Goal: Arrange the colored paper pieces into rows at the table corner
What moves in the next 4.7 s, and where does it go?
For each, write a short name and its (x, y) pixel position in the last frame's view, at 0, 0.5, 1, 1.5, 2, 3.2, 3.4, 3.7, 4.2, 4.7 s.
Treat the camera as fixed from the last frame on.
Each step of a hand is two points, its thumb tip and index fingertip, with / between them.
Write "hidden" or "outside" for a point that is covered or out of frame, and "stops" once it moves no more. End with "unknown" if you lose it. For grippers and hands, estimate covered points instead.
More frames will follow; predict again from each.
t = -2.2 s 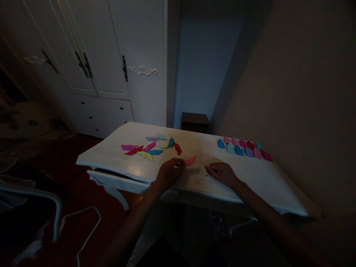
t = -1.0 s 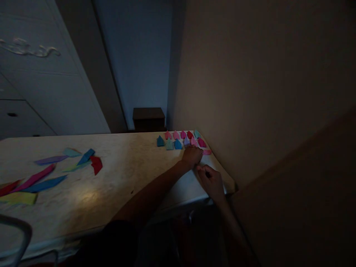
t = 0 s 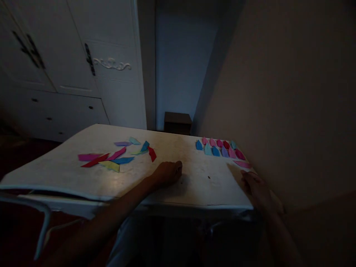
red folded paper: (152, 154) (152, 154) (151, 158) (159, 156) (200, 156) (223, 160) (222, 159) (223, 160) stops
left hand: (179, 170)/(180, 171) (150, 169)/(142, 178) (149, 169)/(138, 179) (149, 168)/(141, 179) (151, 166)/(142, 178) (178, 172)/(168, 181) stops
right hand: (241, 171)/(244, 182) (163, 157)/(160, 154) (154, 156)/(151, 156) (162, 158)/(160, 157) (205, 156)/(201, 155) (216, 161)/(219, 160) (214, 159)/(219, 159) (222, 163)/(230, 158) unknown

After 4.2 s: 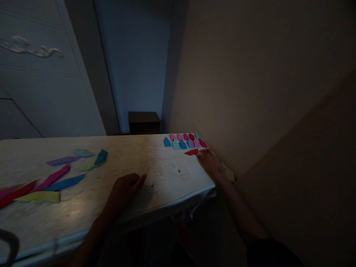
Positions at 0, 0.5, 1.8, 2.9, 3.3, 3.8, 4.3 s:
yellow folded paper: (40, 197) (40, 197) (40, 197) (40, 197) (29, 205) (37, 207) (57, 203)
left hand: (146, 176)/(136, 190) (145, 176)/(135, 190) (145, 175)/(136, 190) (39, 209)/(45, 198) (25, 211)/(42, 203) (23, 209)/(46, 212) (51, 204)/(63, 206)

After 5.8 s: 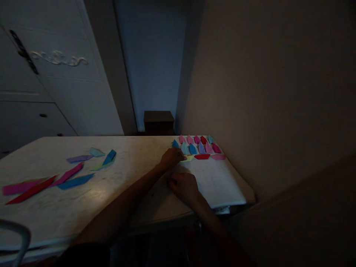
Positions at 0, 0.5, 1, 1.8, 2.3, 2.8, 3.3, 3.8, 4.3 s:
teal-blue folded paper: (110, 157) (110, 157) (110, 157) (110, 157) (110, 157) (114, 158) (142, 157) (202, 160) (215, 164)
left hand: (185, 159)/(183, 158) (187, 161)/(187, 156) (185, 160)/(186, 153) (127, 186)/(133, 185) (117, 186)/(123, 184) (118, 184)/(124, 183) (117, 182)/(124, 181) (170, 188)/(174, 189) (181, 189)/(185, 190)
right hand: (169, 179)/(172, 184) (169, 179)/(172, 183) (170, 178)/(173, 184) (165, 174)/(175, 181) (121, 159)/(110, 154) (118, 159)/(112, 155) (141, 163)/(138, 153) (203, 166)/(200, 156) (225, 174)/(217, 163)

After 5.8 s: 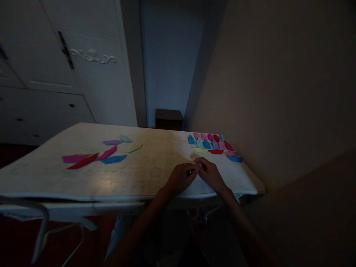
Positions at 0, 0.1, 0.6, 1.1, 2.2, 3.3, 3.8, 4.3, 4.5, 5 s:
blue folded paper: (114, 159) (114, 159) (117, 160) (124, 161) (222, 159) (218, 158) stops
left hand: (196, 172)/(200, 172) (188, 169)/(191, 169) (115, 163)/(114, 154) (126, 164)/(123, 161) (220, 161)/(218, 159) (191, 167)/(190, 170) (165, 169)/(168, 171) (165, 167)/(166, 169) (163, 167)/(165, 168) (144, 156)/(147, 159)
right hand: (197, 165)/(194, 162) (187, 167)/(184, 167) (166, 173)/(164, 174) (167, 176)/(165, 176) (219, 171)/(222, 182) (214, 170)/(213, 164) (208, 161)/(212, 156) (200, 158)/(203, 151) (179, 154)/(179, 147) (139, 150)/(133, 147)

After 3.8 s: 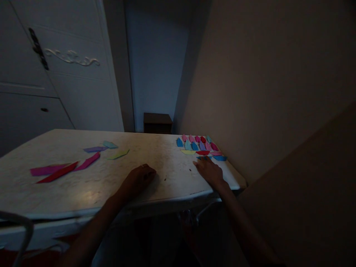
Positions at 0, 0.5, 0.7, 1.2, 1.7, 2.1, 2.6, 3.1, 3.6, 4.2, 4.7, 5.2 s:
lime green folded paper: (118, 154) (118, 154) (118, 154) (114, 158) (131, 159) (164, 157) (187, 160) (188, 160) (187, 158) (190, 158) stops
magenta folded paper: (89, 161) (89, 161) (89, 161) (89, 161) (89, 161) (89, 161) (89, 161) (89, 161) (89, 161) (89, 161) (92, 161) (101, 159)
left hand: (153, 173)/(157, 175) (153, 172)/(155, 174) (151, 171)/(154, 173) (131, 162)/(134, 165) (140, 166)/(143, 169) (146, 172)/(148, 174) (175, 178)/(177, 180) (174, 176)/(176, 179) (174, 177)/(176, 179) (165, 172)/(167, 175) (94, 165)/(92, 162) (94, 165)/(93, 165)
right hand: (196, 162)/(200, 158) (188, 160)/(191, 153) (168, 158)/(167, 151) (126, 156)/(119, 154) (139, 157)/(133, 153) (169, 159)/(165, 154) (193, 162)/(189, 157) (188, 164)/(187, 159) (188, 163)/(187, 159) (167, 172)/(171, 179) (164, 173)/(169, 181) (164, 174)/(169, 182)

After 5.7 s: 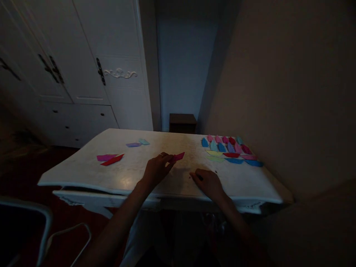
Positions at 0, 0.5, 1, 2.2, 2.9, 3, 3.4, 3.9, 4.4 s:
magenta folded paper: (178, 157) (223, 164) (255, 171) (259, 171) stops
pale mint folded paper: (144, 142) (144, 142) (144, 142) (144, 142) (144, 142) (144, 142) (142, 143) (149, 144) (179, 153)
left hand: (173, 162)/(174, 158) (218, 166)/(216, 164) (251, 172)/(246, 170) (216, 169)/(209, 172) (149, 164)/(140, 176) (147, 162)/(138, 176) (144, 163)/(136, 178) (142, 164)/(134, 177) (172, 163)/(164, 173)
right hand: (191, 173)/(196, 181) (216, 177)/(222, 189) (222, 181)/(229, 195) (223, 175)/(229, 189) (161, 157)/(167, 162) (152, 152)/(156, 154) (144, 145)/(146, 143) (153, 147)/(152, 144) (186, 156)/(182, 150)

